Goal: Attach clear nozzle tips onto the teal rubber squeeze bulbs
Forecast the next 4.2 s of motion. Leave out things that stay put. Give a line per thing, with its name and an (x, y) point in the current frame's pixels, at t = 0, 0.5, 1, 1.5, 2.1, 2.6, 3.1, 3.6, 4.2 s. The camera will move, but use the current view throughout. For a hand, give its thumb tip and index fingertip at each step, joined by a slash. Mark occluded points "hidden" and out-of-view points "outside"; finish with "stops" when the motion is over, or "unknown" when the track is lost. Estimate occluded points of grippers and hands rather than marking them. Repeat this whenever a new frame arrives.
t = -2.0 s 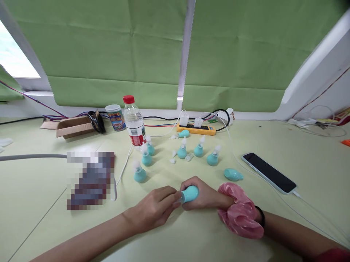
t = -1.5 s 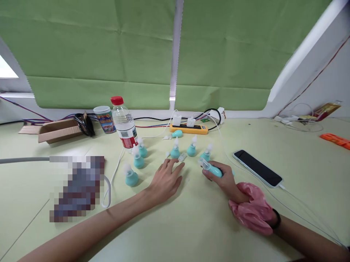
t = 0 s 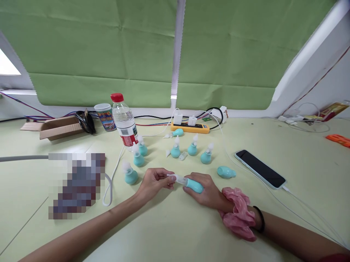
teal rubber squeeze bulb: (194, 186) (195, 188) (198, 195) (195, 195) (156, 169) (152, 166) stops
clear nozzle connector: (182, 180) (182, 186) (184, 192) (185, 190) hidden hidden hidden hidden hidden
clear pointed nozzle tip: (174, 178) (174, 184) (176, 190) (175, 185) hidden hidden (150, 153) stops
clear nozzle connector: (183, 156) (183, 156) (183, 156) (183, 156) (183, 156) (183, 156) (183, 156) (183, 157) (186, 165)
left hand: (176, 178)/(175, 178) (175, 185)/(174, 188) (177, 191)/(176, 194) (182, 192)/(183, 182) (153, 160)/(158, 147) (150, 155)/(151, 151) (170, 178)/(177, 171) (182, 166)/(184, 155) (186, 170)/(187, 155)
right hand: (185, 188)/(183, 184) (184, 194)/(186, 194) (187, 198)/(187, 202) (189, 193)/(182, 196) (183, 194)/(178, 194) (185, 188)/(179, 184) (187, 181)/(181, 179) (193, 173)/(189, 174) (191, 164)/(190, 164)

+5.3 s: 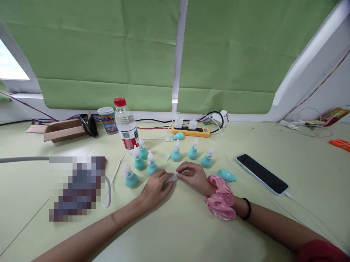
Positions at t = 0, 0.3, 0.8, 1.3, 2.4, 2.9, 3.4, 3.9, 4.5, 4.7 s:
right hand: (177, 175)/(177, 173) (178, 178)/(176, 180) (178, 182)/(175, 184) (177, 182)/(174, 181) (177, 182)/(172, 182) (177, 184)/(171, 184) (177, 183)/(170, 183) (176, 182)/(173, 175) stops

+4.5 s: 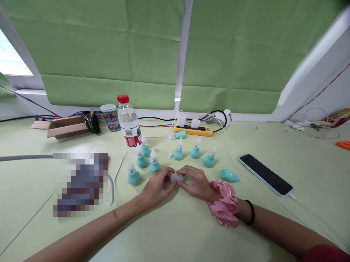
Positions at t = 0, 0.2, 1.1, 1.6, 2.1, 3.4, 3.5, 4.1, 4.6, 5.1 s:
teal rubber squeeze bulb: (229, 175) (229, 175) (229, 175) (229, 175) (229, 175) (216, 176) (203, 176) (191, 172) (189, 179) (191, 179)
right hand: (178, 182)/(177, 176) (178, 182)/(177, 176) (179, 182)/(177, 176) (179, 181)/(178, 176) (178, 182)/(177, 177) (218, 179)/(211, 175) (210, 182)/(201, 174) (195, 181)/(187, 171) (188, 180)/(183, 177) (189, 187)/(187, 185)

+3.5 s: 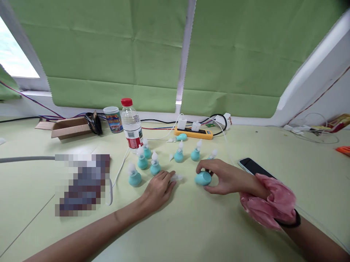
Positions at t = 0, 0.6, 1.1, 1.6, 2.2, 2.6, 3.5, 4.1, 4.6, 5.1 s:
teal rubber squeeze bulb: (203, 178) (192, 174) (190, 181) (192, 181) (191, 178) (196, 176) (195, 180) (191, 183) (193, 184) (197, 191)
clear nozzle connector: (177, 178) (178, 178) (178, 181) (182, 183) (184, 177) (184, 173) (185, 175) (181, 179) stops
clear pointed nozzle tip: (171, 156) (171, 156) (171, 156) (171, 156) (171, 156) (172, 162) (173, 175) (174, 177) stops
left hand: (175, 182)/(177, 175) (175, 183)/(179, 177) (175, 185)/(179, 177) (175, 186)/(182, 179) (173, 178)/(187, 169) (174, 169)/(180, 147) (174, 178)/(175, 174) (175, 176)/(174, 177) (174, 175)/(175, 174) (175, 175)/(178, 174)
right hand: (210, 184)/(201, 176) (195, 183)/(187, 173) (189, 182)/(184, 179) (189, 189)/(188, 187) (183, 187)/(184, 184) (184, 183)/(189, 180) (185, 181)/(184, 178) (182, 186)/(182, 186) (180, 185)/(184, 189) (182, 183)/(180, 191)

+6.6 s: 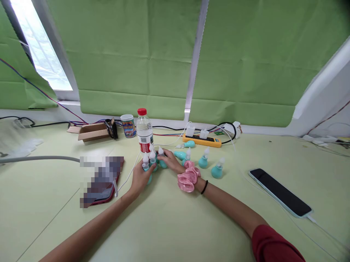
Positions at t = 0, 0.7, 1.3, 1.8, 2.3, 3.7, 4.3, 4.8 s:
teal rubber squeeze bulb: (162, 162) (191, 175) (197, 173) (195, 173) (194, 174) (197, 174) stops
teal bulb with clear nozzle: (147, 172) (173, 180) (164, 173) (164, 171) (163, 171) (162, 165) stops
teal bulb with clear nozzle: (153, 164) (179, 180) (171, 162) (172, 168) (172, 171) stops
teal bulb with clear nozzle: (154, 155) (184, 175) (185, 168) stops
clear pointed nozzle tip: (161, 151) (190, 170) (197, 164) (194, 168) (190, 170) (201, 166) (202, 162) (202, 162)
left hand: (155, 163)/(153, 159) (182, 184)/(182, 174) (175, 162)/(171, 157) (175, 170)/(175, 163) (172, 172)/(174, 166) (165, 170)/(168, 160) (165, 172)/(168, 155) (166, 169)/(168, 146)
right hand: (158, 154)/(157, 155) (187, 175)/(187, 173) (189, 167)/(190, 166) (186, 171)/(187, 170) (185, 174)/(185, 168) (191, 166)/(193, 167) (190, 170)/(200, 157) (194, 172)/(205, 156)

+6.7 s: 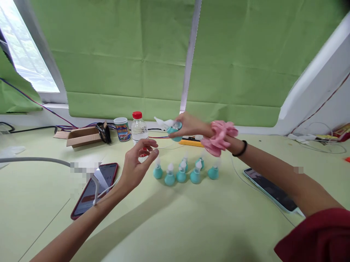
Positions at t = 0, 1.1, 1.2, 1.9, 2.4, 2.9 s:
teal rubber squeeze bulb: (174, 132) (191, 187) (191, 188) (188, 192) (188, 201) (186, 199)
teal bulb with clear nozzle: (178, 126) (208, 174) stops
left hand: (157, 151)/(158, 143) (192, 191)/(193, 181) (191, 190)/(192, 180) (192, 195)/(193, 186) (193, 206)/(196, 196) (197, 209)/(194, 200)
right hand: (169, 133)/(178, 132) (206, 176)/(209, 164) (205, 176)/(211, 161) (208, 182)/(216, 163) (205, 205)/(202, 189) (197, 198)/(197, 199)

